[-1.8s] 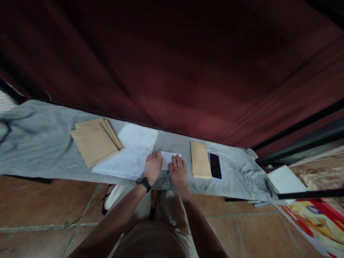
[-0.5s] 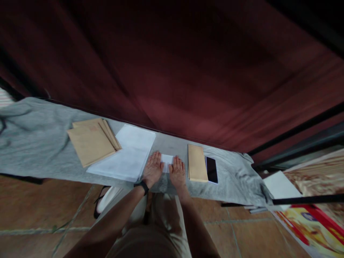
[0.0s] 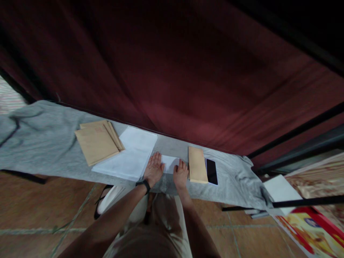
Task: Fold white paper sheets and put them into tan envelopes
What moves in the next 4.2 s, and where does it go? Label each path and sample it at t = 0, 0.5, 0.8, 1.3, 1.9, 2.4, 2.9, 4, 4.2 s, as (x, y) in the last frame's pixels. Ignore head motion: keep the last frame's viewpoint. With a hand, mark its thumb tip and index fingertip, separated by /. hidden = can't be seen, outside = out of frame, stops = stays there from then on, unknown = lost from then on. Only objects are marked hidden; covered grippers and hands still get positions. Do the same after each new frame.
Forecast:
folded white paper sheet: (168, 165) (169, 163) (170, 156) (166, 166) stops
left hand: (163, 164)/(160, 155) (163, 162)/(161, 154) (166, 165)/(168, 156) (162, 164)/(163, 162) (161, 163)/(161, 153) (168, 170)/(167, 161) (165, 176)/(166, 165) (164, 168)/(163, 159) (162, 169)/(162, 159)
right hand: (178, 166)/(180, 160) (179, 163)/(176, 164) (175, 163)/(172, 159) (169, 173)/(165, 167) (168, 169)/(169, 161) (170, 170)/(171, 161) (174, 170)/(178, 162) (175, 170)/(178, 162) (167, 168)/(168, 160)

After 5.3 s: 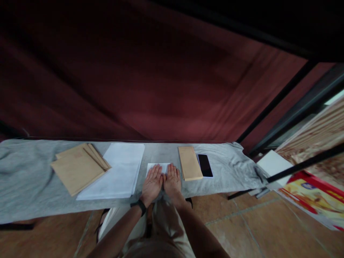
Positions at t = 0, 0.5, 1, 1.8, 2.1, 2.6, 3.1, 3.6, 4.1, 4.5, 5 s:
folded white paper sheet: (159, 171) (159, 172) (158, 172) (159, 171) (160, 171) (160, 173) (159, 172) (161, 174) (157, 161) (160, 175) (160, 176)
left hand: (160, 178)/(160, 168) (152, 179)/(151, 170) (154, 183)/(153, 172) (156, 179)/(155, 170) (157, 174)/(157, 165) (157, 174)/(155, 165) (155, 181)/(154, 172) (156, 183)/(154, 172) (152, 174)/(153, 161) (153, 186)/(159, 178) (155, 187)/(161, 180)
right hand: (165, 175)/(169, 166) (166, 174)/(169, 165) (166, 175)/(169, 166) (163, 178)/(164, 168) (162, 177)/(164, 168) (165, 177)/(167, 167) (167, 169)/(167, 162) (168, 168)/(166, 166) (167, 170)/(163, 169) (170, 185)/(164, 180) (169, 186)/(163, 180)

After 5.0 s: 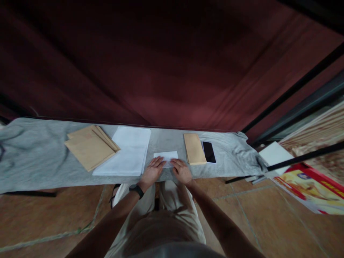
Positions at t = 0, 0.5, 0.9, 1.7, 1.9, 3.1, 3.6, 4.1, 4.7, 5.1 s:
left hand: (161, 168)/(166, 163) (160, 168)/(168, 163) (164, 165)/(167, 157) (161, 164)/(156, 155) (160, 165)/(155, 155) (160, 157)/(160, 158) (156, 160)/(155, 156) (156, 161)/(156, 156) (165, 164)/(164, 154) (166, 165)/(164, 155)
right hand: (174, 168)/(169, 163) (174, 164)/(168, 158) (168, 164)/(166, 156) (173, 162)/(177, 154) (174, 163)/(178, 155) (176, 154)/(171, 151) (163, 164)/(163, 156) (168, 165)/(170, 156) (171, 165)/(172, 156) (175, 167)/(177, 157)

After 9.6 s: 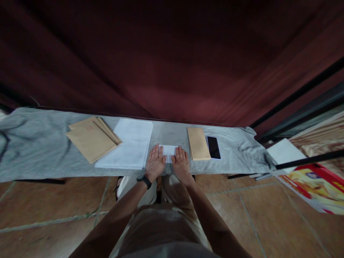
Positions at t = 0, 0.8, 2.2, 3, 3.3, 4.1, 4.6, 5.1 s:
left hand: (164, 157)/(161, 147) (158, 158)/(158, 149) (160, 151)/(158, 155) (168, 154)/(167, 147) (171, 157)/(167, 147) (168, 159)/(165, 149) (168, 159)/(165, 149) (168, 157)/(168, 147)
right hand: (173, 157)/(177, 149) (173, 158)/(177, 149) (180, 146)/(181, 138) (169, 156)/(168, 147) (170, 157)/(170, 147) (172, 156)/(172, 148) (173, 157)/(175, 148) (174, 156)/(177, 148)

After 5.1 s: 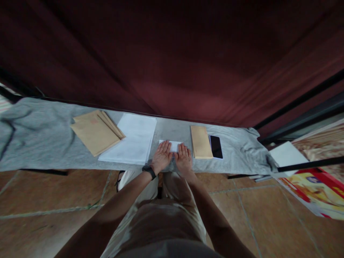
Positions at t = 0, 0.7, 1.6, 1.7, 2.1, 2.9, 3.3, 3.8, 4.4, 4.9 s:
left hand: (171, 154)/(171, 144) (170, 154)/(167, 143) (169, 155)/(167, 145) (169, 155)/(167, 145) (170, 154)/(166, 144) (167, 156)/(163, 145) (168, 156)/(163, 145) (167, 153)/(164, 140) (162, 156)/(167, 151) (164, 158)/(167, 150)
right hand: (176, 154)/(179, 146) (177, 154)/(179, 146) (171, 150)/(171, 143) (171, 150)/(172, 143) (175, 152)/(177, 144) (177, 152)/(181, 144) (177, 148)/(177, 141) (180, 141)/(177, 139) (182, 158)/(176, 154) (175, 153)/(175, 146)

